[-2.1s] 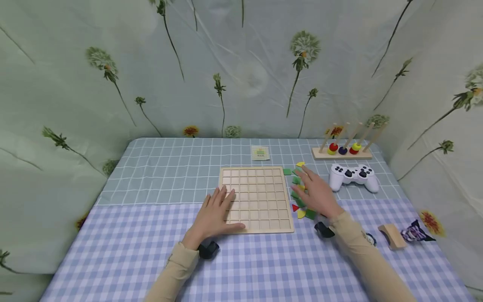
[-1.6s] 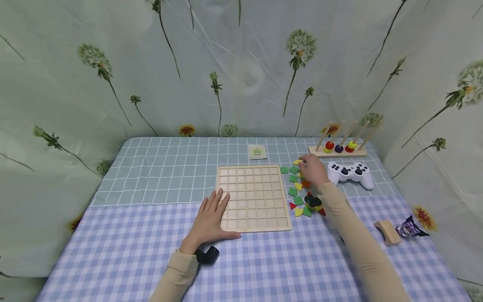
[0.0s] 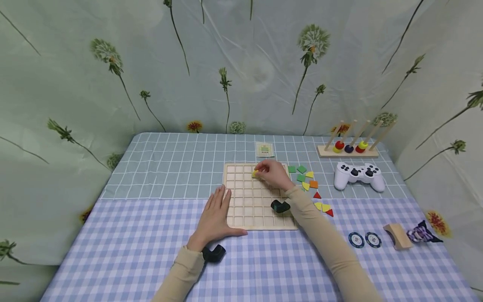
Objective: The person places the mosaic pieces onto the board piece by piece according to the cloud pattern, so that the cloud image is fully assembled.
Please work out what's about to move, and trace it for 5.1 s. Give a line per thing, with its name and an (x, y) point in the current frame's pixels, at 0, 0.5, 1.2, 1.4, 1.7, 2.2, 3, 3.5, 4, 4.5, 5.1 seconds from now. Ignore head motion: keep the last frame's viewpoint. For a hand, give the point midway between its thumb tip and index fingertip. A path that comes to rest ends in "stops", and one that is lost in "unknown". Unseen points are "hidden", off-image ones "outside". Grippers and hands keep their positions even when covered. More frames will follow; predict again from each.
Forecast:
orange square mosaic piece: (313, 185) (313, 185) (313, 185) (313, 185) (313, 184) (313, 184) (311, 178) (266, 175) (256, 176) stops
right hand: (253, 173) (246, 175) (248, 177) (258, 177) (290, 176) (311, 184) (307, 182) (265, 175) (254, 175) (260, 175) (306, 171)

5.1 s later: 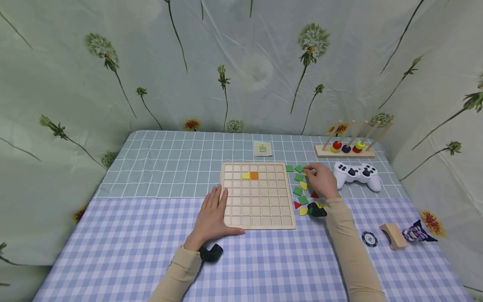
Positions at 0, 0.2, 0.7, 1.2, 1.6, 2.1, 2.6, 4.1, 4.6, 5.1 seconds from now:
yellow triangular mosaic piece: (306, 174) (307, 175) (308, 176) (305, 175) (278, 174) (262, 175) stops
yellow triangular mosaic piece: (303, 185) (303, 185) (303, 185) (303, 185) (303, 185) (303, 185) (303, 185) (304, 187) (287, 180) (250, 182)
right hand: (304, 171) (308, 174) (307, 178) (304, 176) (278, 176) (262, 176) (261, 176) (304, 188) (283, 182) (249, 182)

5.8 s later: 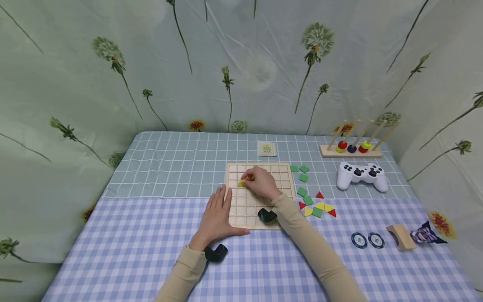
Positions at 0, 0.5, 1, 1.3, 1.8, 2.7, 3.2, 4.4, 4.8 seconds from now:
green square mosaic piece: (294, 169) (294, 169) (294, 169) (294, 169) (293, 169) (292, 171) (261, 183) (249, 184) (250, 184)
right hand: (239, 183) (240, 183) (264, 176) (286, 168) (295, 169) (291, 173) (261, 181) (249, 183) (271, 176)

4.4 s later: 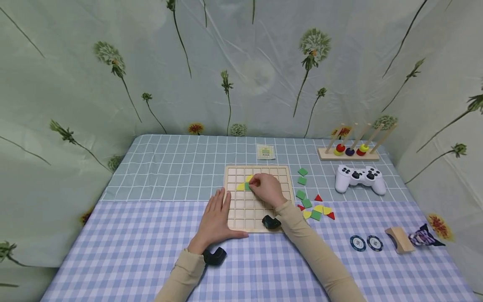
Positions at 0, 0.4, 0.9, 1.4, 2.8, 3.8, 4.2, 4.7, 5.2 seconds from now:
green square mosaic piece: (302, 180) (302, 180) (301, 180) (301, 181) (258, 186) stops
right hand: (248, 186) (270, 178) (303, 180) (303, 182) (256, 185) (288, 177) (303, 173) (300, 173) (295, 178)

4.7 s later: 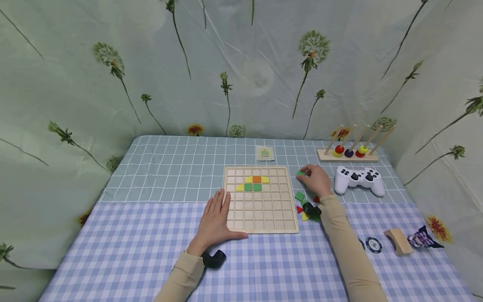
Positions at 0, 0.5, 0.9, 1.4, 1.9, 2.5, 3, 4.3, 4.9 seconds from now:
green square mosaic piece: (301, 174) (297, 178) (281, 182) (266, 186) stops
yellow triangular mosaic piece: (318, 209) (318, 209) (318, 209) (318, 209) (318, 209) (318, 209) (318, 209) (319, 210) (303, 195)
right hand: (299, 175) (295, 179) (278, 184) (266, 185) (265, 185) (290, 182) (314, 200) (319, 212) (300, 197)

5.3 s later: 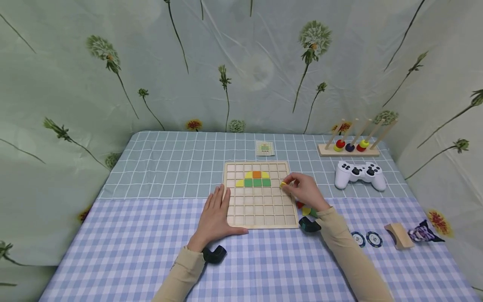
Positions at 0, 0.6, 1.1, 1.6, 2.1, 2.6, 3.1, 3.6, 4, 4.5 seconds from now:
yellow triangular mosaic piece: (306, 211) (306, 211) (306, 211) (306, 211) (305, 211) (304, 213) (281, 199) (246, 191) (239, 190) (240, 192)
right hand: (282, 186) (274, 182) (275, 185) (302, 201) (304, 213) (306, 215) (280, 203) (246, 193) (237, 189) (238, 193)

